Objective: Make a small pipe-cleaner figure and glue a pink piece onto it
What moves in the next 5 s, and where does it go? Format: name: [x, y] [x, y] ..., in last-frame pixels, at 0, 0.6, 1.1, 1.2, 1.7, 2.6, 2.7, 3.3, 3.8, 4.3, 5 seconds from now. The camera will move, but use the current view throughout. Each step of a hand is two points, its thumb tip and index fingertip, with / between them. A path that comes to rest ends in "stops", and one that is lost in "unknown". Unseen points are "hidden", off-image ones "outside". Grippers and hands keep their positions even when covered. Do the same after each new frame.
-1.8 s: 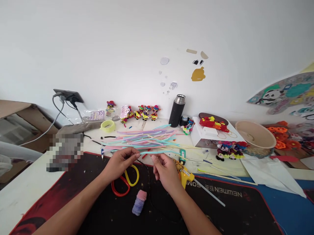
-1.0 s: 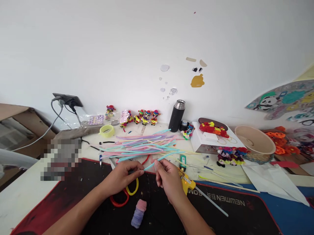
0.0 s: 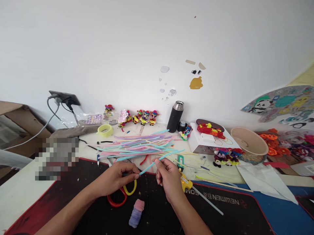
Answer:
light blue pipe cleaner: [153, 164] [149, 163] [150, 161] [150, 160] [151, 160] [150, 160] [148, 163] [152, 191] [149, 201] stops
left hand: [140, 174]/[138, 180] [132, 164]/[131, 169] [134, 165]/[132, 168] [134, 164]/[132, 167] [134, 165]/[132, 169] [121, 150]/[121, 151] [125, 153]/[123, 155] [130, 194]/[129, 195] [132, 201]/[129, 203] [135, 198]/[132, 202] [135, 198]/[131, 203]
right hand: [156, 158]/[154, 166] [155, 159]/[157, 173] [158, 157]/[160, 167] [158, 157]/[161, 168] [160, 156]/[160, 164] [161, 155]/[161, 165] [161, 155]/[160, 162] [154, 161]/[152, 177] [139, 179]/[147, 196] [138, 181]/[145, 197] [138, 178]/[144, 194]

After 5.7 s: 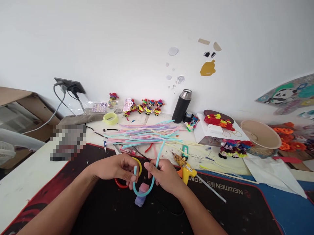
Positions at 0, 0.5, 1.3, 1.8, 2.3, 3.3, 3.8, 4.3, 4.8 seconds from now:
light blue pipe cleaner: [152, 184] [161, 159] [163, 157] [163, 156] [163, 156] [157, 148] [157, 147] [154, 147] [152, 145]
left hand: [138, 182]/[135, 184] [136, 144]/[134, 148] [131, 139]/[132, 143] [128, 137]/[130, 140] [127, 139]/[127, 142] [123, 133]/[123, 134] [120, 132]/[120, 133] [119, 130]/[118, 131] [117, 130]/[116, 130]
right hand: [144, 163]/[149, 178] [162, 145]/[160, 157] [168, 143]/[168, 158] [168, 142]/[170, 158] [168, 142]/[169, 158] [172, 140]/[166, 150] stops

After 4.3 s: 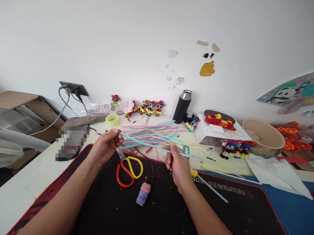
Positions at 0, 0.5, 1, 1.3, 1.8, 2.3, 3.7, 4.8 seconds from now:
left hand: [120, 131]/[119, 131] [119, 130]/[117, 131] [120, 128]/[120, 128] [123, 123]/[122, 123] [135, 133]/[134, 133] [151, 135]/[153, 133] [150, 129]/[153, 125] [149, 138]/[151, 136]
right hand: [172, 141]/[164, 149] [173, 141]/[165, 149] [173, 141]/[167, 155] [176, 140]/[165, 148] [162, 146]/[154, 154] [158, 148]/[153, 156] [142, 167]/[144, 170] [140, 174]/[144, 173]

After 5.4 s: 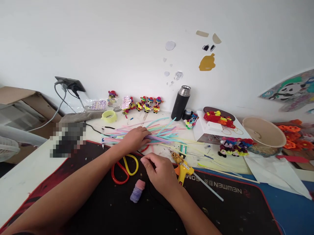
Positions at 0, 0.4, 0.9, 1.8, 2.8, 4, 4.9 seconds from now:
left hand: [148, 138]/[151, 135] [143, 128]/[150, 125] [151, 138]/[154, 134] [151, 129]/[154, 124] [156, 135]/[157, 130] [150, 145]/[153, 138] [153, 130]/[156, 128]
right hand: [143, 158]/[141, 163] [141, 161]/[140, 165] [139, 164]/[140, 167] [136, 168]/[139, 169] [134, 175]/[139, 173] [136, 169]/[139, 171] [133, 173]/[139, 173]

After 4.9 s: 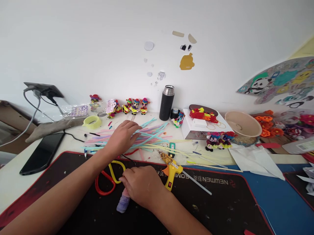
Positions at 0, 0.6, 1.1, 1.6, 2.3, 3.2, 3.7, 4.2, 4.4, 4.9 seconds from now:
pale yellow pipe cleaner: hidden [153, 142] [150, 128] [137, 130] [136, 132] [126, 138] [125, 149] [127, 160] [125, 160] [130, 144]
left hand: [140, 133]/[143, 130] [144, 142]/[143, 144] [143, 134]/[142, 135] [138, 130]/[135, 131] [140, 130]/[136, 131] [127, 139]/[127, 139] [129, 147]/[127, 147] [131, 161]/[131, 160] [128, 157]/[129, 158] [127, 147]/[134, 143]
right hand: [120, 181]/[126, 179] [119, 182]/[127, 181] [122, 177]/[127, 178] [119, 180]/[125, 178] [119, 180]/[126, 179] [123, 172]/[124, 173] [141, 146]/[140, 150] [147, 142]/[145, 147] stops

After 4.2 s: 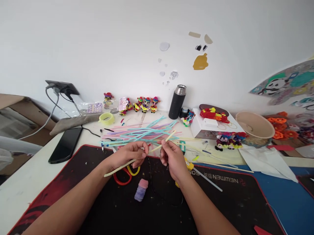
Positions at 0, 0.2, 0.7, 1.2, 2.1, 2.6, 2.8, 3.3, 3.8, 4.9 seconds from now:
pale yellow pipe cleaner: [143, 155] [142, 154] [145, 140] [142, 141] [137, 137] [136, 137] [136, 136] [135, 136] [134, 137] [140, 139]
left hand: [148, 155]/[147, 154] [145, 151]/[146, 152] [144, 142]/[149, 139] [147, 139]/[149, 146] [138, 133]/[139, 142] [136, 132]/[140, 137] [136, 131]/[139, 137] [135, 131]/[138, 137] [134, 131]/[136, 136] [142, 139]/[142, 141]
right hand: [162, 139]/[158, 143] [163, 139]/[160, 145] [161, 140]/[158, 146] [158, 141]/[158, 151] [163, 139]/[163, 150] [162, 139]/[159, 145] [162, 139]/[158, 146] [162, 139]/[157, 146] [162, 139]/[157, 147] [154, 144]/[152, 150]

